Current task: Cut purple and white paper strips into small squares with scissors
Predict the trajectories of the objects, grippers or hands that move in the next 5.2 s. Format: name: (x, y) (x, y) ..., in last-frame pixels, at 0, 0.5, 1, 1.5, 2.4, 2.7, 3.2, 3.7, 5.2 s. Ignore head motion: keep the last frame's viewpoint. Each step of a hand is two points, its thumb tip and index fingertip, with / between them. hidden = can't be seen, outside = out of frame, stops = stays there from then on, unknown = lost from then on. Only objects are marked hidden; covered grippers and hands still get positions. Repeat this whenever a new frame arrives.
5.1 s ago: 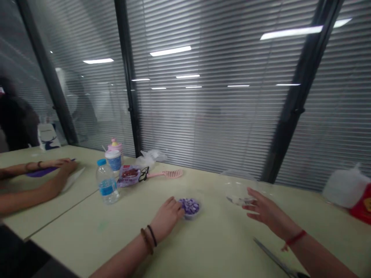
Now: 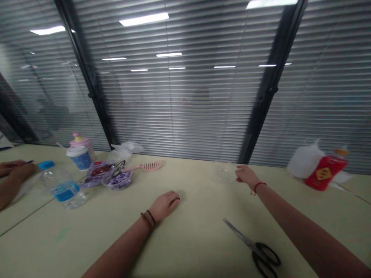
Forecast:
black-handled scissors: (254, 247) (254, 247) (254, 247) (254, 247) (254, 247) (254, 247) (254, 247) hidden (225, 188)
clear plastic bowl: (225, 172) (188, 208) stops
long purple paper strip: hidden (165, 190) (168, 191) (166, 193) (167, 184) (169, 183) (177, 188) (184, 182) (151, 173)
left hand: (180, 200)/(180, 199) (167, 185)/(170, 184) (170, 191)/(172, 188) (171, 192)/(172, 193) (139, 191)/(138, 198) (139, 192)/(136, 201) (140, 198)/(135, 207) (185, 187)/(185, 192) (160, 160)/(161, 157)
right hand: (230, 168)/(230, 166) (199, 196)/(198, 190) (167, 196)/(164, 191) (171, 190)/(173, 191) (189, 175)/(192, 178) (196, 175)/(197, 178) (205, 176)/(200, 176) (190, 178)/(185, 179) (223, 196)/(225, 197)

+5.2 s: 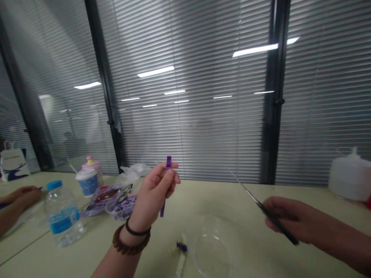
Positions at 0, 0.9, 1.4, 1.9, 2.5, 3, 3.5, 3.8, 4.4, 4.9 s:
black-handled scissors: (262, 207) (212, 207) (213, 208) (218, 209) (212, 216) (212, 213) (213, 208) (213, 208) (219, 211) (218, 222)
long purple paper strip: (166, 185) (191, 183) (162, 236) (172, 221) (174, 229) (176, 228) (196, 190) (195, 189) (192, 192) (189, 187)
left hand: (176, 168)/(177, 167) (194, 185)/(190, 200) (195, 186)/(192, 201) (192, 184)/(192, 198) (196, 190)/(195, 209) (199, 192)/(200, 207) (194, 195)/(195, 208) (192, 193)/(191, 208) (189, 194)/(187, 208) (189, 187)/(188, 204)
right hand: (261, 220)/(265, 222) (208, 233)/(213, 223) (209, 233)/(218, 229) (209, 223)/(223, 229) (206, 223)/(220, 238) (207, 224)/(221, 240) (206, 214)/(217, 233) (207, 214)/(218, 234) (212, 217)/(228, 237) (211, 233)/(229, 250)

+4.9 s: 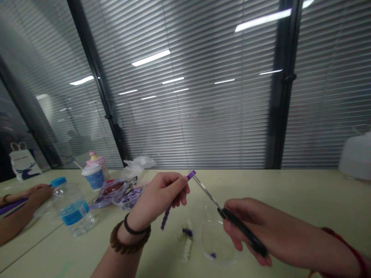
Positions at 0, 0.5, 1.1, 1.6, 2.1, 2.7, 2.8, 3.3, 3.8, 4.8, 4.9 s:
black-handled scissors: (221, 211) (216, 211) (216, 209) (229, 202) (222, 203) (221, 202) (221, 202) (221, 201) (219, 207) (224, 200) (224, 200)
long purple paper strip: (190, 177) (195, 186) (197, 185) (194, 180) (199, 184) (199, 184) (198, 184) (196, 183) (197, 185) (193, 181) (192, 180)
left hand: (190, 178)/(189, 194) (194, 186)/(185, 205) (193, 186)/(191, 199) (189, 181)/(184, 195) (195, 185)/(189, 198) (195, 186)/(190, 199) (195, 185)/(190, 197) (193, 184)/(187, 197) (195, 185)/(189, 199) (190, 180)/(185, 191) (189, 178)/(184, 190)
right hand: (214, 223)/(234, 238) (208, 219)/(223, 238) (207, 220)/(225, 240) (224, 207)/(235, 226) (219, 203)/(224, 225) (217, 202)/(224, 225) (216, 202)/(224, 225) (214, 204)/(230, 227) (209, 213)/(227, 235) (214, 205)/(232, 227) (214, 207)/(233, 228)

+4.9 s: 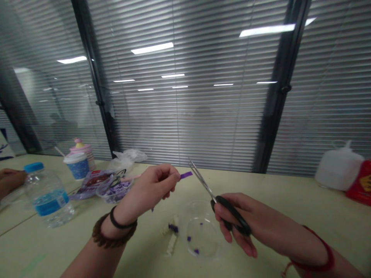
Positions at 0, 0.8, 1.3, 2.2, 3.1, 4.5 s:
black-handled scissors: (214, 198) (212, 200) (213, 198) (211, 198) (209, 201) (206, 203)
left hand: (182, 174)/(176, 186) (187, 177)/(181, 188) (185, 177)/(179, 186) (185, 177)/(179, 186) (191, 177)/(183, 190) (187, 179)/(182, 189)
right hand: (204, 204)/(220, 226) (204, 206)/(217, 226) (206, 204)/(222, 227) (203, 207)/(217, 228) (198, 209)/(214, 228) (197, 209)/(211, 230)

